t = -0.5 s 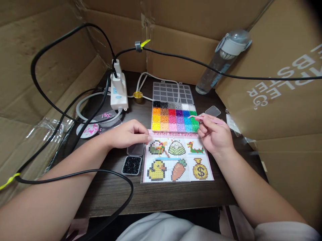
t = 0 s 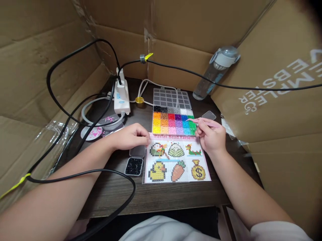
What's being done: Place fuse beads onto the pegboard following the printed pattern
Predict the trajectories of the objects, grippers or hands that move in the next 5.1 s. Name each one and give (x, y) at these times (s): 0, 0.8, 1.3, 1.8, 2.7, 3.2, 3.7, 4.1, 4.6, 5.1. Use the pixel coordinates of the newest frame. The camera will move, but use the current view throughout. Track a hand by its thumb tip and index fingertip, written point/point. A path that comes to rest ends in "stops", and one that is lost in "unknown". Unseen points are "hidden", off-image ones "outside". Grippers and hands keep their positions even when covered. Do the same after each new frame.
pink tweezers: (203, 121) (186, 117) (186, 118) (186, 118) (186, 119) (192, 116) (182, 144) (179, 145) (179, 145) (195, 120)
right hand: (198, 120)/(197, 120) (178, 116)/(176, 116) (178, 116)/(176, 117) (178, 116)/(176, 118) (177, 116)/(175, 118) (185, 115)/(182, 116) (174, 145)/(172, 145) (172, 145)/(170, 146) (171, 145)/(169, 146) (183, 119)/(181, 121)

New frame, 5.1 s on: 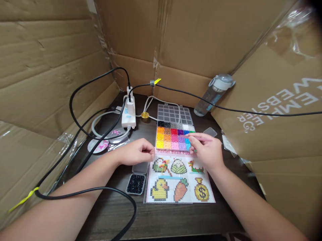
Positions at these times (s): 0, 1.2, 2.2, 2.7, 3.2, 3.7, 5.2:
pink tweezers: (198, 137) (189, 135) (185, 163) (183, 163) (183, 162) (191, 158) (205, 155)
right hand: (187, 136)/(185, 137) (181, 132)/(179, 133) (180, 163)/(178, 163) (176, 163)/(174, 163) (176, 162)/(174, 163) (182, 158)/(180, 157) (200, 153)/(193, 154)

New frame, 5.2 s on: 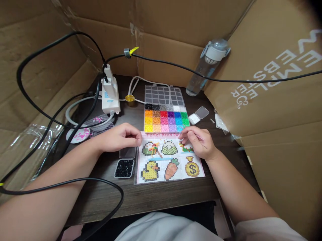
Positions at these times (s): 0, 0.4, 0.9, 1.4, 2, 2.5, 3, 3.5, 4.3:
pink tweezers: (193, 135) (194, 134) (205, 121) (181, 105) (207, 116) (204, 121) (203, 121) (203, 118) (201, 118)
right hand: (187, 133)/(181, 135) (194, 129)/(186, 130) (211, 117)/(198, 116) (171, 102)/(173, 103) (198, 114)/(195, 115) (197, 118)/(193, 120) (197, 118)/(193, 120) (198, 115)/(194, 116) (194, 114)/(191, 115)

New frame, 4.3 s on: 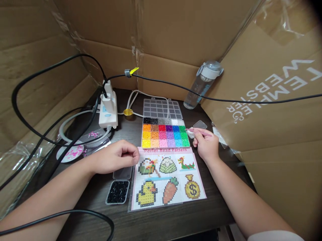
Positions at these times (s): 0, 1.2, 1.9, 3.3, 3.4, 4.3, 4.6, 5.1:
pink tweezers: (200, 133) (199, 132) (200, 132) (198, 135) (198, 134) (192, 138) stops
right hand: (193, 129)/(191, 130) (192, 129)/(190, 129) (193, 129)/(190, 130) (194, 132)/(191, 132) (195, 131)/(192, 132) (189, 134)/(187, 137) stops

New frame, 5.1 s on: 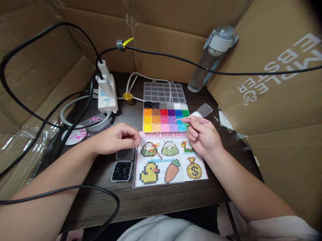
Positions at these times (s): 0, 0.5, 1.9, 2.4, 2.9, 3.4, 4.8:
pink tweezers: (193, 120) (173, 140) (176, 135) (191, 123) (191, 124) (181, 129) (182, 138)
right hand: (189, 116)/(187, 121) (165, 141)/(163, 141) (170, 134)/(167, 136) (187, 121)/(183, 124) (186, 121)/(182, 124) (180, 126)/(176, 129) (175, 138)/(174, 140)

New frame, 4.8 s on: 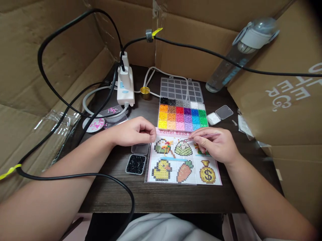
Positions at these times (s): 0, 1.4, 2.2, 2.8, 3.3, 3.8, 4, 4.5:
pink tweezers: (200, 137) (183, 135) (182, 135) (195, 128) (210, 121) (199, 133) stops
right hand: (193, 137)/(190, 139) (175, 135)/(172, 135) (175, 136)/(172, 135) (189, 126)/(184, 126) (204, 116)/(198, 118) (192, 132)/(189, 134) (190, 132)/(186, 135) (190, 132)/(186, 135)

